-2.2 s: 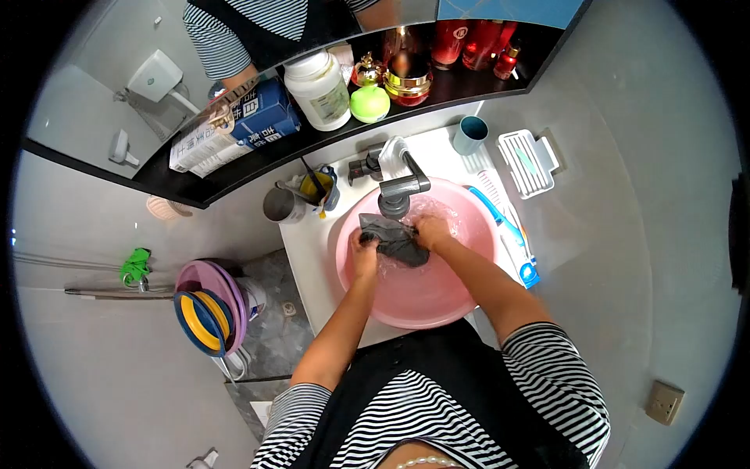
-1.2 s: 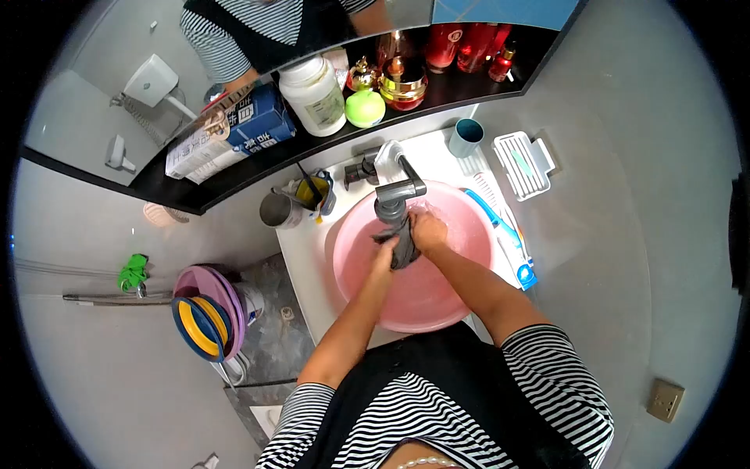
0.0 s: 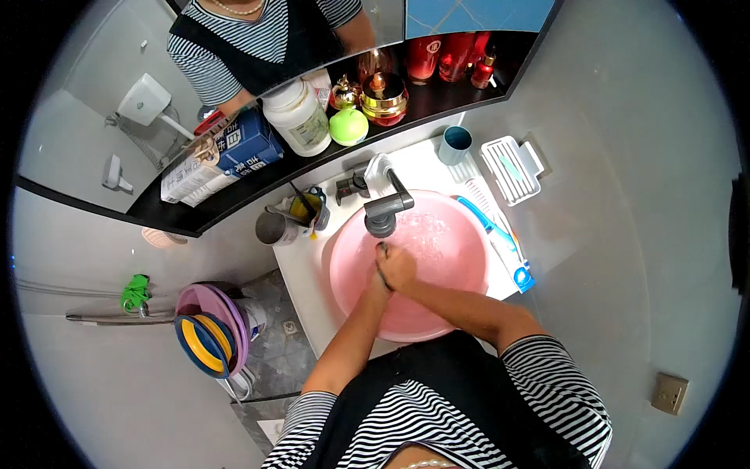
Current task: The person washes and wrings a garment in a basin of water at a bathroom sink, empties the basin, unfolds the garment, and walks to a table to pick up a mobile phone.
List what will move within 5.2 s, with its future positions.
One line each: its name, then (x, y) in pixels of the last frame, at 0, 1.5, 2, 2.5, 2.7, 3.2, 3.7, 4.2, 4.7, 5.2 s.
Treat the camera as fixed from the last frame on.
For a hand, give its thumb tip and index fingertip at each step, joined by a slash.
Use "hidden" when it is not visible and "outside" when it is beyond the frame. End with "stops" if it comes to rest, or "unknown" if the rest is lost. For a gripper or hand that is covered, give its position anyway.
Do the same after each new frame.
dark gray garment: (383, 265) (389, 255) (391, 248) (398, 266) (391, 248) (414, 245) (426, 240) (385, 236) (379, 284) (431, 245)
left hand: (382, 248)/(397, 244) (364, 258)/(377, 250) (373, 256)/(377, 263) (386, 243)/(399, 243) (383, 241)/(394, 238) (379, 272)/(374, 258) (339, 270)/(327, 263) (316, 264)/(333, 263) (342, 253)/(344, 252) (347, 259)/(344, 256)
right hand: (380, 248)/(385, 251) (374, 251)/(380, 249) (412, 235)/(419, 233) (390, 235)/(399, 241) (376, 247)/(384, 251) (442, 226)/(452, 222) (430, 190)/(438, 184) (343, 229)/(348, 220) (395, 311)/(383, 310) (446, 225)/(446, 225)

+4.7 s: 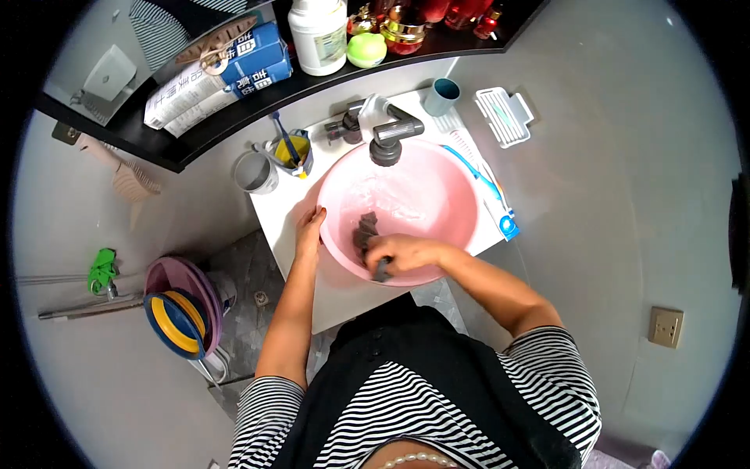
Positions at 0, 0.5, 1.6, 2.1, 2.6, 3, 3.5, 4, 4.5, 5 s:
dark gray garment: (369, 240) (422, 201) (368, 209) (347, 211) (374, 212) (375, 214) (349, 209) (372, 211) (366, 222) (379, 238)
left hand: (322, 207)/(322, 207) (327, 213)/(323, 210) (330, 198)/(341, 205) (348, 199)/(364, 199) (359, 212)/(370, 216) (362, 197)/(369, 198) (351, 205)/(370, 208) (339, 209)/(343, 212) (356, 204)/(373, 199) (363, 216)/(382, 218)
right hand: (388, 273)/(374, 272) (439, 179)/(438, 179) (395, 182)/(403, 178) (342, 213)/(349, 211) (380, 191)/(379, 188) (379, 186)/(386, 182) (347, 224)/(348, 222) (386, 193)/(391, 182) (367, 196)/(371, 200) (369, 233)/(370, 227)

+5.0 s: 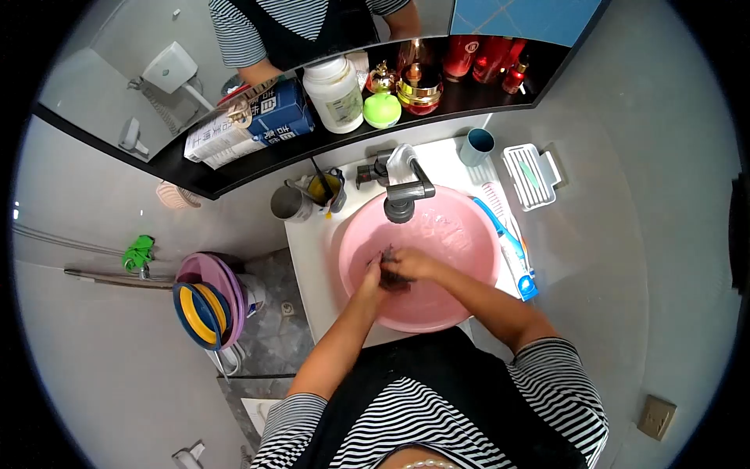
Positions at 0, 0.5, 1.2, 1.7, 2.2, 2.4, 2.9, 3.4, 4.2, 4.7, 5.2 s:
dark gray garment: (393, 272) (393, 275) (376, 298) (374, 304) (381, 288) (393, 286) (392, 288) (390, 290) (311, 294) (300, 279) (311, 270)
pink plastic basin: (420, 259) (420, 259) (420, 259) (420, 259) (420, 259) (420, 259) (420, 259) (420, 259) (403, 268) (411, 256) (414, 253)
left hand: (382, 252)/(398, 256) (386, 266)/(392, 262) (385, 303)/(397, 293) (394, 303)/(395, 295) (388, 282)/(412, 270) (411, 290)/(413, 278) (403, 283)/(402, 266) (383, 273)/(385, 268) (305, 297)/(301, 287) (302, 288)/(297, 280) (319, 284)/(321, 278)
right hand: (384, 267)/(385, 262) (400, 241)/(395, 240) (375, 252)/(373, 255) (395, 306)/(370, 280) (390, 275)/(382, 266) (407, 274)/(402, 264) (402, 291)/(406, 285) (373, 296)/(379, 293) (371, 304)/(367, 296) (414, 317)/(448, 313) (418, 322)/(420, 314)

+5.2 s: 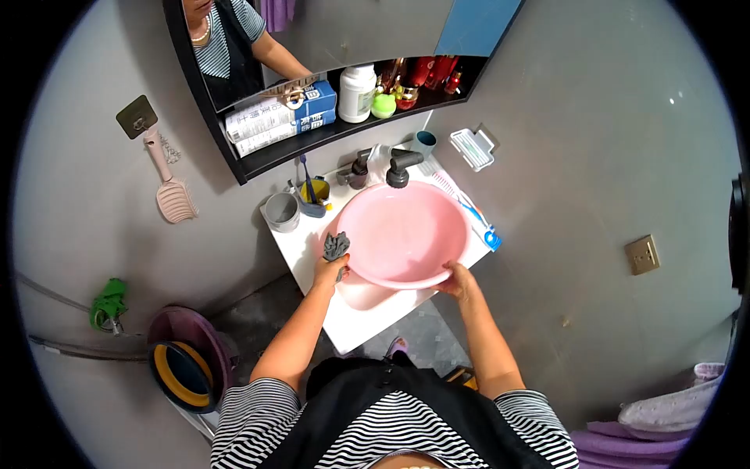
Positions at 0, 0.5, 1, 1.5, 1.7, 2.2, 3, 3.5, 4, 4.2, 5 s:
dark gray garment: (336, 247) (353, 263) (390, 290) (409, 292) (405, 294) (396, 295) (397, 263) (399, 276) (413, 286) (411, 279) (379, 275)
pink plastic basin: (403, 234) (424, 250) (464, 270) (480, 268) (475, 267) (466, 263) (457, 256) (465, 272) (484, 272) (482, 263) (459, 253)
left hand: (348, 257)/(346, 255) (364, 273)/(364, 270) (399, 303)/(401, 302) (417, 303)/(417, 303) (412, 305)/(414, 303) (405, 306)/(407, 305) (404, 280)/(393, 272) (405, 295)/(401, 286) (420, 305)/(419, 298) (417, 298)/(417, 294) (388, 289)/(389, 287)
right hand: (444, 262)/(439, 262) (475, 278)/(468, 271) (510, 294)/(505, 286) (522, 288)/(520, 280) (517, 282)/(515, 275) (508, 289)/(509, 277) (496, 305)/(491, 296) (504, 305)/(499, 298) (523, 301)/(522, 292) (521, 289)/(522, 278) (491, 267)/(494, 267)

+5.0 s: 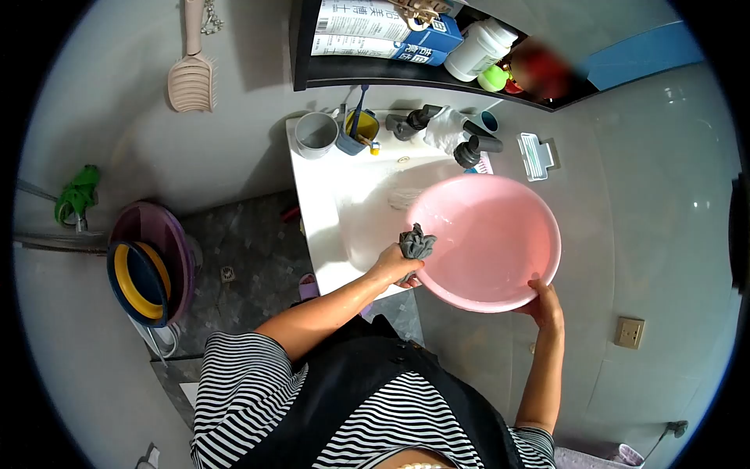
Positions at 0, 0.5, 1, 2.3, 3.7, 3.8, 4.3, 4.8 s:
dark gray garment: (416, 244) (440, 258) (442, 259) (449, 271) (456, 276) (456, 270) (444, 270) (433, 267)
pink plastic basin: (483, 243) (501, 262) (500, 266) (512, 249) (513, 249) (514, 246) (510, 262) (500, 268)
left hand: (424, 264)/(422, 260) (443, 280)/(441, 273) (443, 279)/(440, 270) (454, 292)/(454, 288) (462, 294)/(462, 287) (461, 292)/(461, 286) (447, 294)/(451, 280) (436, 288)/(437, 279)
right hand: (533, 280)/(527, 277) (540, 312)/(537, 304) (532, 321)/(531, 308) (543, 299)/(558, 284) (541, 308)/(568, 282) (544, 306)/(565, 285) (542, 314)/(550, 300) (530, 320)/(532, 309)

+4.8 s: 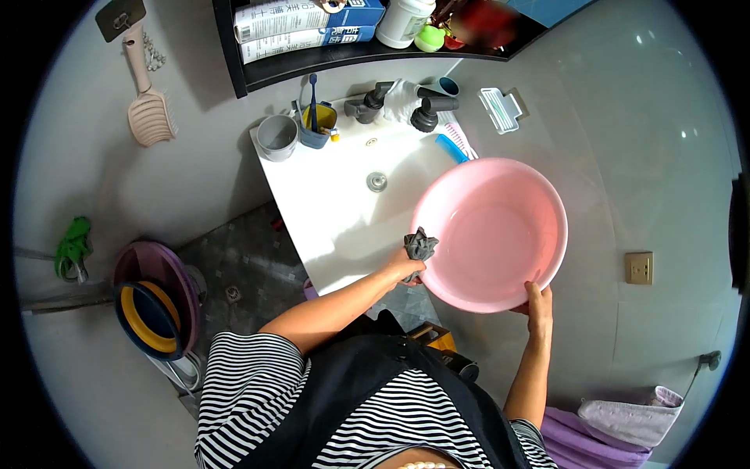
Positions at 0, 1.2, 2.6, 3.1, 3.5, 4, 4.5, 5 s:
dark gray garment: (420, 246) (395, 223) (405, 126) (407, 121) (417, 121) (404, 226) (385, 325) (388, 328)
pink plastic basin: (489, 234) (481, 205) (473, 196) (451, 192) (466, 182) (457, 193) (424, 232) (395, 242)
dark gray faucet handle: (354, 108) (354, 108) (378, 102) (395, 96) (412, 96) (531, 92) stops
left hand: (426, 267)/(427, 258) (406, 239)/(395, 224) (388, 131)/(386, 117) (400, 128)/(393, 115) (407, 130)/(404, 117) (399, 205)/(388, 209) (374, 301)/(361, 304) (367, 313)/(361, 308)
right hand: (531, 283)/(532, 272) (533, 209)/(520, 209) (527, 206)/(515, 208) (511, 209)/(499, 208) (522, 209)/(511, 206) (500, 206)/(484, 202) (476, 212)/(454, 211) (425, 176)/(425, 176)

